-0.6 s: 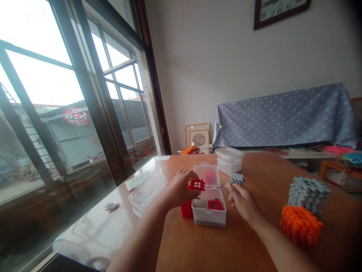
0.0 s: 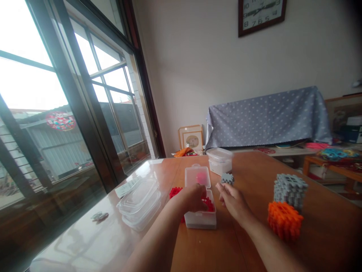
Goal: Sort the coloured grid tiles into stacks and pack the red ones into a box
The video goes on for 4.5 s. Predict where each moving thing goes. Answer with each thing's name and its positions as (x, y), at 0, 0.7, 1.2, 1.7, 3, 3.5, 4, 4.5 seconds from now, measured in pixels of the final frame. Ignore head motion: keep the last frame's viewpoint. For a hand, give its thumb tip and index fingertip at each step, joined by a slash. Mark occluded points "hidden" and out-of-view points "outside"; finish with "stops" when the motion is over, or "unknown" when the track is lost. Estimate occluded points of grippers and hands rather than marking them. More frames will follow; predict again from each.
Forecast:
red grid tile: (204, 199) (210, 207) (206, 205) (206, 205) hidden hidden hidden hidden
red grid tile: (176, 190) (176, 190) (176, 191) (176, 192) (207, 199) (208, 203) (210, 204) (206, 202)
left hand: (206, 211)/(206, 200) (207, 207)/(207, 212) (193, 193)/(198, 190) (175, 201)/(179, 186) (209, 211)/(206, 200) (202, 204)/(204, 207) (204, 203)/(207, 206) (186, 189)/(189, 185)

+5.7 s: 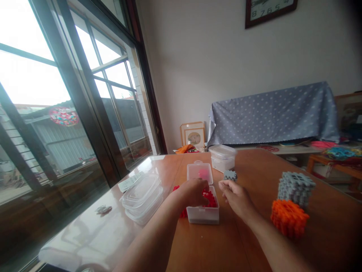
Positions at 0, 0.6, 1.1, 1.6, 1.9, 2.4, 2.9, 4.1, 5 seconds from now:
red grid tile: (207, 195) (210, 197) (212, 200) (207, 197) (207, 197) (207, 197) (207, 197) hidden hidden
red grid tile: hidden (180, 189) (180, 189) (180, 189) (180, 189) (180, 189) (180, 189) (192, 191) (204, 199)
left hand: (207, 204)/(208, 192) (213, 208)/(209, 199) (209, 201)/(212, 206) (194, 180)/(200, 178) (172, 172)/(173, 171) (171, 177)/(172, 176) (166, 177)/(171, 178) (165, 175)/(174, 180) (164, 174)/(175, 181)
right hand: (221, 184)/(219, 187) (221, 184)/(219, 187) (221, 184)/(218, 187) (218, 187)/(215, 192) (214, 210)/(215, 209) (220, 215)/(222, 219) (202, 195)/(203, 196) (197, 197)/(195, 188) (209, 206)/(208, 201)

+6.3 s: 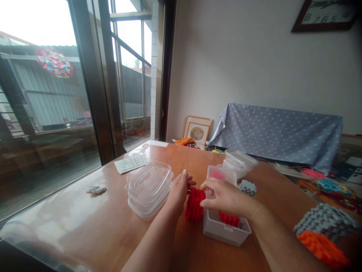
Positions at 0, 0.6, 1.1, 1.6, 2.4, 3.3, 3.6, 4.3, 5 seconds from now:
red grid tile: (197, 193) (201, 191) (230, 207) (230, 210) (230, 219) hidden hidden hidden hidden
red grid tile: hidden hidden (198, 194) (198, 194) (198, 194) (215, 200) (216, 204) (214, 209) (214, 210)
right hand: (202, 205)/(201, 192) (207, 203)/(206, 190) (239, 217)/(236, 207) (232, 214)/(227, 208) (203, 205)/(202, 191) (220, 211)/(217, 197) (221, 213)/(218, 201) (219, 216)/(218, 207) (224, 209)/(222, 210)

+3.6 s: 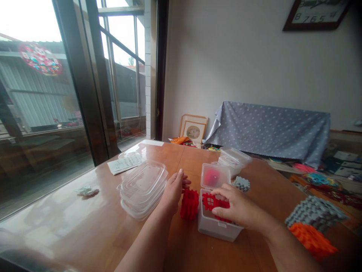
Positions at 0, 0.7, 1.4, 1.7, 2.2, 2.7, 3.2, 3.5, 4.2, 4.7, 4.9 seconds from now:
right hand: (215, 210)/(212, 198) (213, 213)/(212, 204) (217, 207)/(216, 207) (220, 205)/(219, 209) (218, 205)/(216, 209) (221, 208)/(217, 207) (215, 206)/(217, 216) (222, 204)/(217, 203) (224, 211)/(216, 209) (202, 204)/(198, 194) (196, 205)/(193, 189)

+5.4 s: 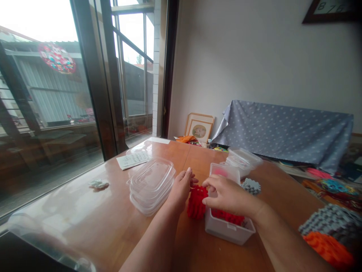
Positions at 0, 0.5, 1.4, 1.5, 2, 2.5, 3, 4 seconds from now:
red grid tile: (200, 192) (219, 200) (218, 206) (218, 206) hidden hidden hidden hidden
red grid tile: hidden (199, 194) (199, 194) (199, 194) (198, 194) (212, 194) (219, 203) (218, 204)
right hand: (206, 201)/(203, 189) (227, 210)/(223, 198) (226, 201)/(220, 200) (226, 195)/(221, 196) (204, 206)/(202, 193) (217, 203)/(213, 190) (224, 213)/(222, 204) (220, 212)/(222, 204)

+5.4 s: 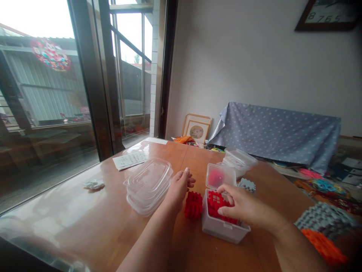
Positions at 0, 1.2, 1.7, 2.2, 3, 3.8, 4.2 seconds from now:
red grid tile: (195, 197) (195, 197) (204, 192) (215, 204) (213, 204) hidden hidden
right hand: (221, 210)/(219, 198) (198, 210)/(202, 200) (209, 202)/(208, 190) (220, 214)/(217, 198) (217, 212)/(218, 202) (198, 210)/(202, 202) (197, 211)/(201, 200)

